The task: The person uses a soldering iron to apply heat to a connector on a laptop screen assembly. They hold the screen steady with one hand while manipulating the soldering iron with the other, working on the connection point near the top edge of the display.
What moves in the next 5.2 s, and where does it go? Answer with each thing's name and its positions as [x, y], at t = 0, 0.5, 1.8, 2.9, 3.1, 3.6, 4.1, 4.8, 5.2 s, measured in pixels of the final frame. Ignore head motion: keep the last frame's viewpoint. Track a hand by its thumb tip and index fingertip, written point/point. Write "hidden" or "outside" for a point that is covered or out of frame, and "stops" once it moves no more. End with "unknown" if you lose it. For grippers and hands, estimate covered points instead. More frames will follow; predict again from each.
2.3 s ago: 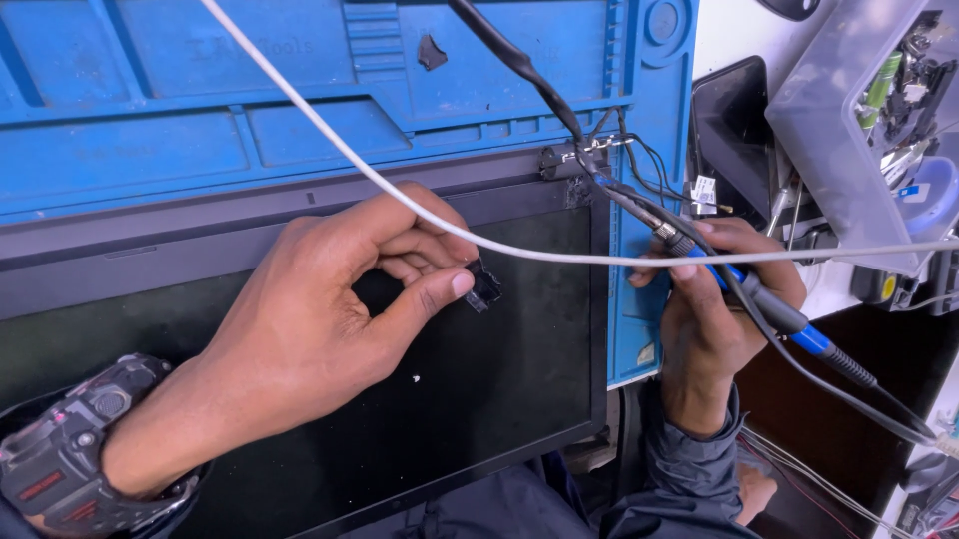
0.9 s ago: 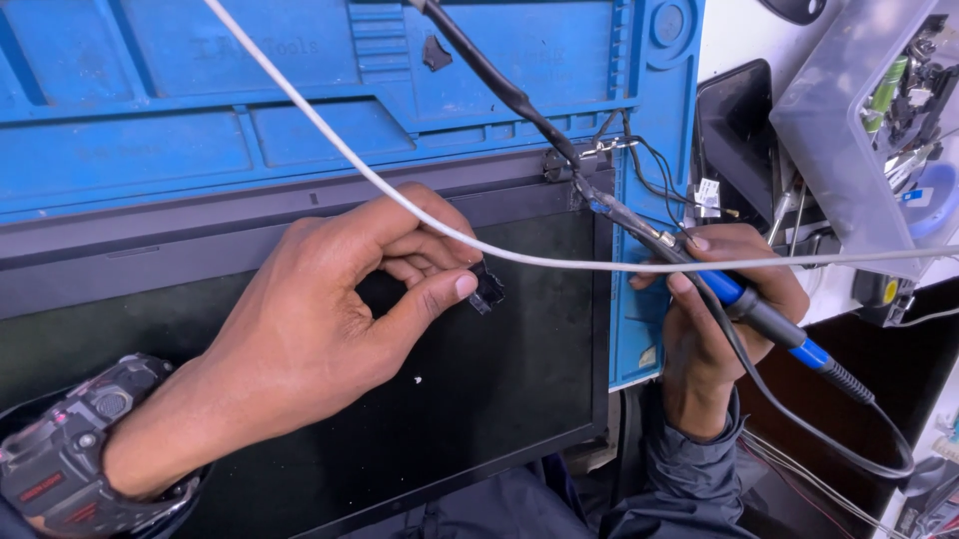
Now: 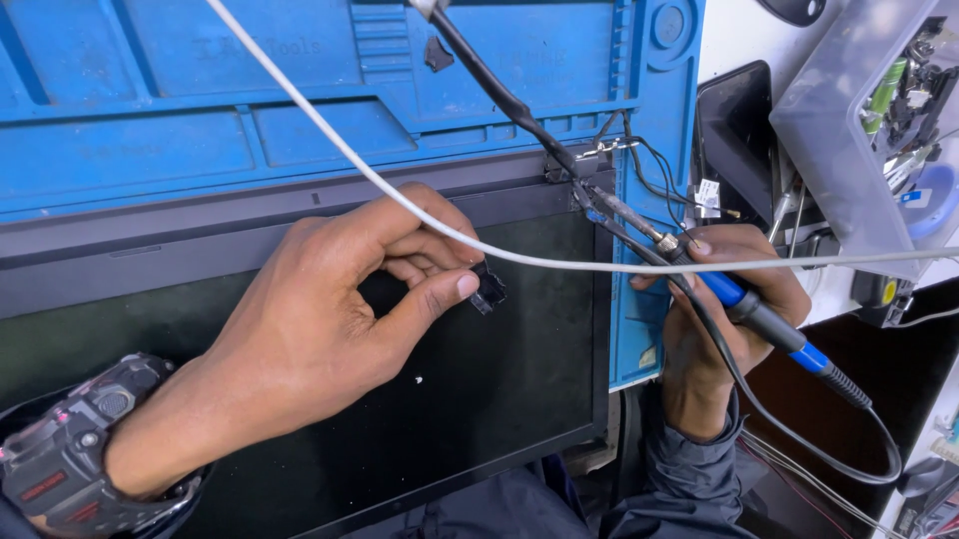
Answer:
blue and black soldering iron: [721, 284] [760, 278] [728, 277] stops
right hand: [683, 272]/[696, 253] [714, 254]/[718, 240] [680, 268]/[701, 245] [672, 269]/[696, 252] [680, 265]/[705, 248] [684, 265]/[697, 248] [682, 271]/[701, 253] [679, 267]/[704, 248] [678, 269]/[696, 249]

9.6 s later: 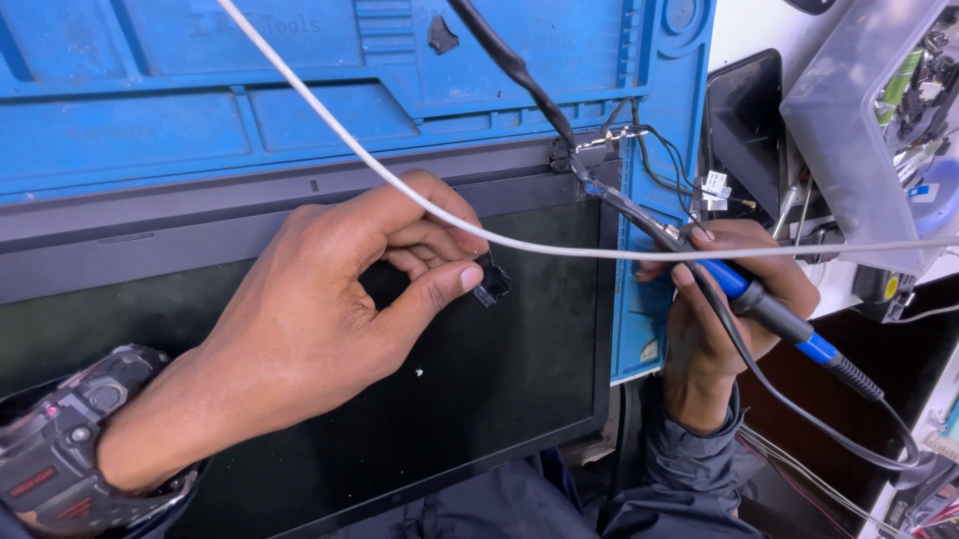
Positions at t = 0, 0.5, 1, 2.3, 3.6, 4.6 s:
blue and black soldering iron: [728, 279] [726, 280] [727, 275] [757, 241] [749, 261] [752, 261]
right hand: [676, 262]/[698, 239] [682, 254]/[697, 246] [682, 253]/[699, 243] [717, 231]/[732, 223] [707, 237]/[719, 229] [708, 239]/[724, 230]

